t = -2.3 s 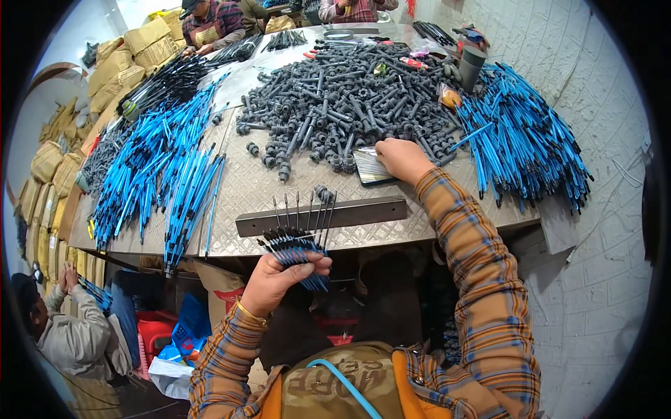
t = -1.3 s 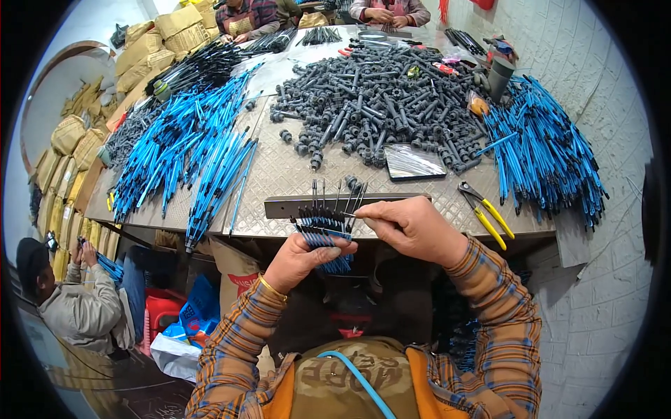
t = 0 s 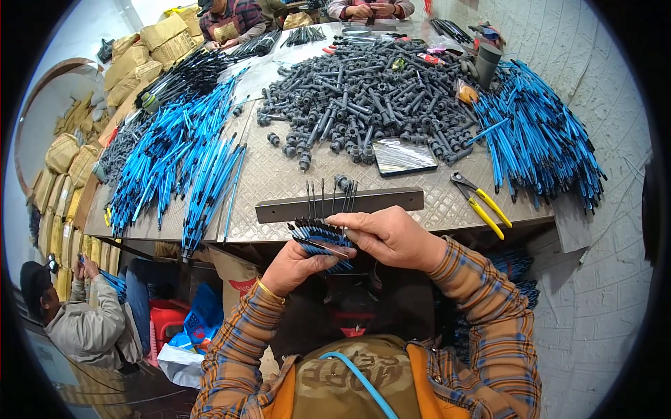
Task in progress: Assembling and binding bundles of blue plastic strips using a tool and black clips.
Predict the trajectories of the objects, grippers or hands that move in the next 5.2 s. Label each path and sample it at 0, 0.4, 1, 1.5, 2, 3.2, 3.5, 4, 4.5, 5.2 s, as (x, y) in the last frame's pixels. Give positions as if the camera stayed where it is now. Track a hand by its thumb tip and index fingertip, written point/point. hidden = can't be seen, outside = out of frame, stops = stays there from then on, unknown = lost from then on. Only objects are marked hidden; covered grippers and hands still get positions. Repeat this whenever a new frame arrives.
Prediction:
thin metal wire: (327, 223) (324, 223) (323, 228) (322, 231) (315, 233) hidden hidden hidden hidden hidden
thin metal wire: hidden hidden hidden hidden hidden hidden hidden hidden (395, 147) (377, 189)
right hand: (354, 238)/(334, 221) (360, 234)/(339, 217) (354, 242)/(333, 225) (351, 243)/(331, 227) (348, 242)/(324, 226) (313, 219)/(307, 214) (403, 149)/(405, 148) (408, 152)/(412, 151) (403, 154)/(401, 152) (396, 196)/(390, 191)

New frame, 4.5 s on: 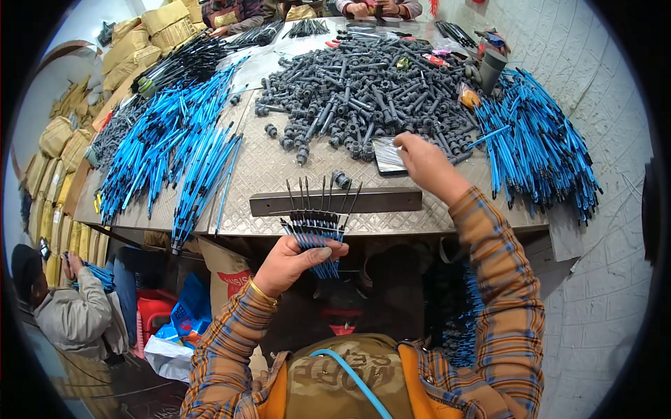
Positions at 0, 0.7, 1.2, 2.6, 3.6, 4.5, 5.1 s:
thin metal wire: (394, 147) (374, 187) (357, 182) (308, 182) (309, 178) (297, 180) (292, 186)
left hand: (326, 252)/(338, 244) (326, 254)/(339, 244) (326, 255)/(339, 244) (305, 250)/(318, 243) (303, 249)/(314, 245) unknown
right hand: (402, 154)/(400, 152) (393, 196)/(386, 190) (379, 191)/(372, 185) (326, 182)/(323, 181) (316, 179)/(319, 180) (308, 179)/(311, 180) (304, 183)/(298, 184)

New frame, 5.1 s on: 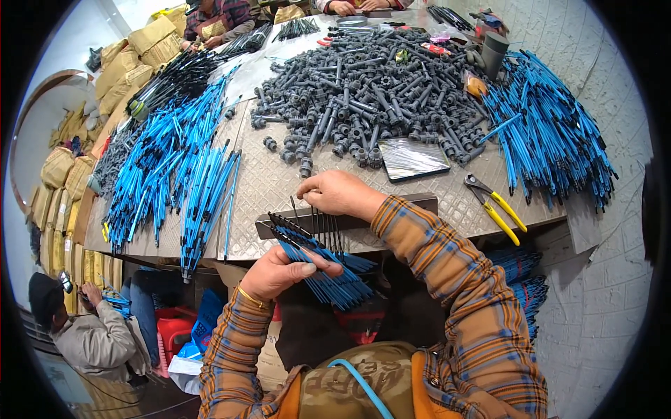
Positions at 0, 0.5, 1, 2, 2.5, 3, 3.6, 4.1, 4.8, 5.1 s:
bundle of blue ribs with black tips: (320, 262) (323, 263) (320, 263) (329, 346) (360, 354) (357, 328) (337, 319) (335, 306) (345, 305) (345, 307)
left hand: (311, 269)/(325, 266) (313, 269)/(328, 266) (324, 277)/(338, 271) (327, 373)/(339, 367) (352, 364)/(358, 356) (361, 320)/(362, 313) (338, 305)/(339, 286) (291, 286)/(287, 271) (300, 265)/(302, 253) (264, 142)/(269, 132)
right hand: (311, 196)/(305, 196) (305, 200)/(302, 193) (339, 190)/(341, 188) (373, 301)/(361, 295) (382, 357)/(365, 344) (342, 334)/(346, 307) (328, 317)/(331, 312) (325, 305)/(330, 306) (332, 306)/(335, 307) (333, 307)/(335, 307)

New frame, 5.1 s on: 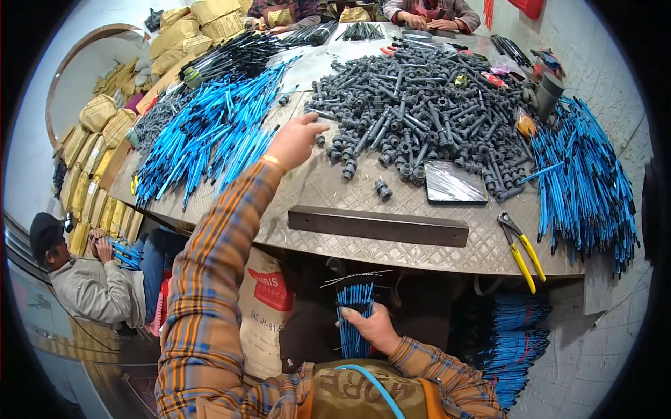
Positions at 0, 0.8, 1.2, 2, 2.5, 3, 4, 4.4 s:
bundle of blue ribs with black tips: (355, 312) (350, 314) (339, 314) (340, 318) (337, 319) (339, 322) (348, 321) (341, 321)
gray plastic notched hub: (321, 140) (304, 244) (301, 275) (307, 281) (307, 286) (314, 285) (326, 293) (320, 285)
left hand: (317, 134)/(324, 126) (298, 224)/(300, 223) (300, 261)/(300, 263) (309, 294)/(309, 270) (307, 301)/(310, 277) (315, 300)/(318, 273) (316, 305)/(320, 287) (321, 300)/(325, 283)
right hand: (344, 310)/(346, 310) (338, 314)/(341, 314) (326, 314)/(331, 312) (329, 313)/(332, 318) (328, 314)/(330, 324) (331, 315)/(330, 325) (342, 315)/(346, 329) (343, 317)/(347, 305)

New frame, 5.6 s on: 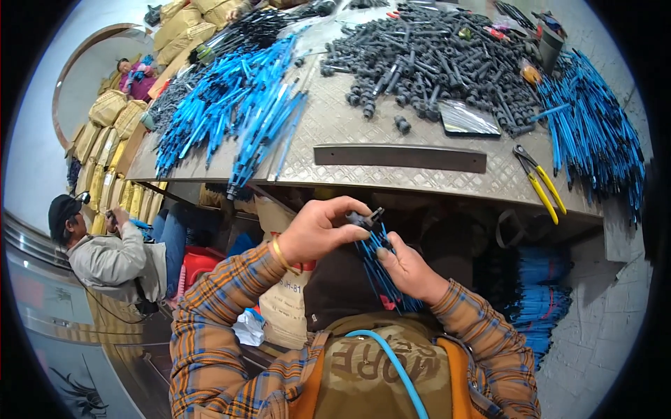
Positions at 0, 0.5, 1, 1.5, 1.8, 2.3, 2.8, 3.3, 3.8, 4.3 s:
bundle of blue ribs with black tips: (382, 262) (381, 266) (378, 261) (381, 267) (378, 264) (375, 267) (370, 267) (359, 267) (358, 304) (376, 313)
gray plastic notched hub: (360, 219) (358, 220) (349, 218) (360, 223) (350, 220) (350, 222) (350, 220) (332, 221) (333, 272) (368, 270)
left hand: (360, 234)/(368, 220) (362, 232)/(368, 213) (363, 231)/(361, 216) (369, 231)/(368, 223) (364, 230)/(361, 221) (360, 230)/(357, 226) (358, 224)/(358, 218) (341, 225)/(348, 220) (355, 281)/(348, 268) (386, 273)/(375, 272)
right hand: (380, 254)/(380, 251) (392, 255)/(387, 250) (383, 250)/(383, 255) (388, 259)/(390, 253) (382, 260)/(379, 240) (381, 264)/(369, 237) (380, 250)/(373, 241) (368, 258)/(365, 253) (369, 299)/(362, 288) (406, 297)/(397, 284)

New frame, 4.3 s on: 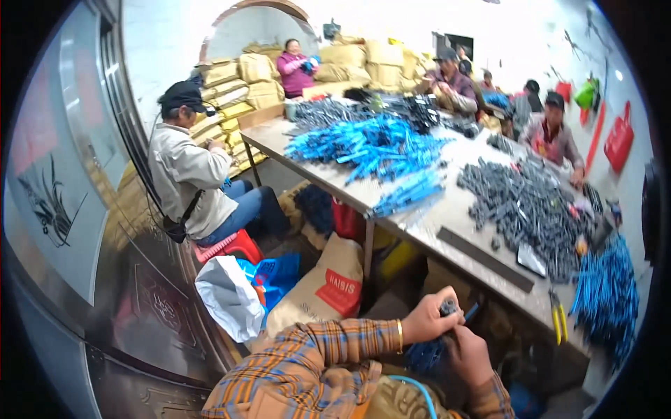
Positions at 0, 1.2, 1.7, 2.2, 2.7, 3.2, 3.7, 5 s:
bundle of blue ribs with black tips: (430, 346) (441, 324) (435, 320) (421, 311) (417, 307) (414, 315) (440, 334) (447, 332)
gray plastic notched hub: (449, 308) (442, 299) (436, 300) (421, 293) (418, 291) (425, 288) (446, 315) (453, 314)
yellow-handled pliers: (558, 315) (553, 304) (552, 305) (574, 318) (577, 319) (570, 320) (494, 304) (494, 321)
left hand: (459, 315)/(453, 311) (452, 308)/(448, 304) (445, 305)/(441, 301) (431, 296)/(427, 295) (427, 295)/(423, 293) (435, 295)/(430, 290) (456, 324)/(452, 317) (457, 325)/(459, 315)
right hand: (453, 343)/(454, 331) (543, 320)/(551, 319) (548, 321)/(555, 322) (571, 328)/(577, 324) (574, 327)/(579, 324) (563, 332)/(568, 331) (514, 312)/(514, 304) (498, 346)/(494, 334)

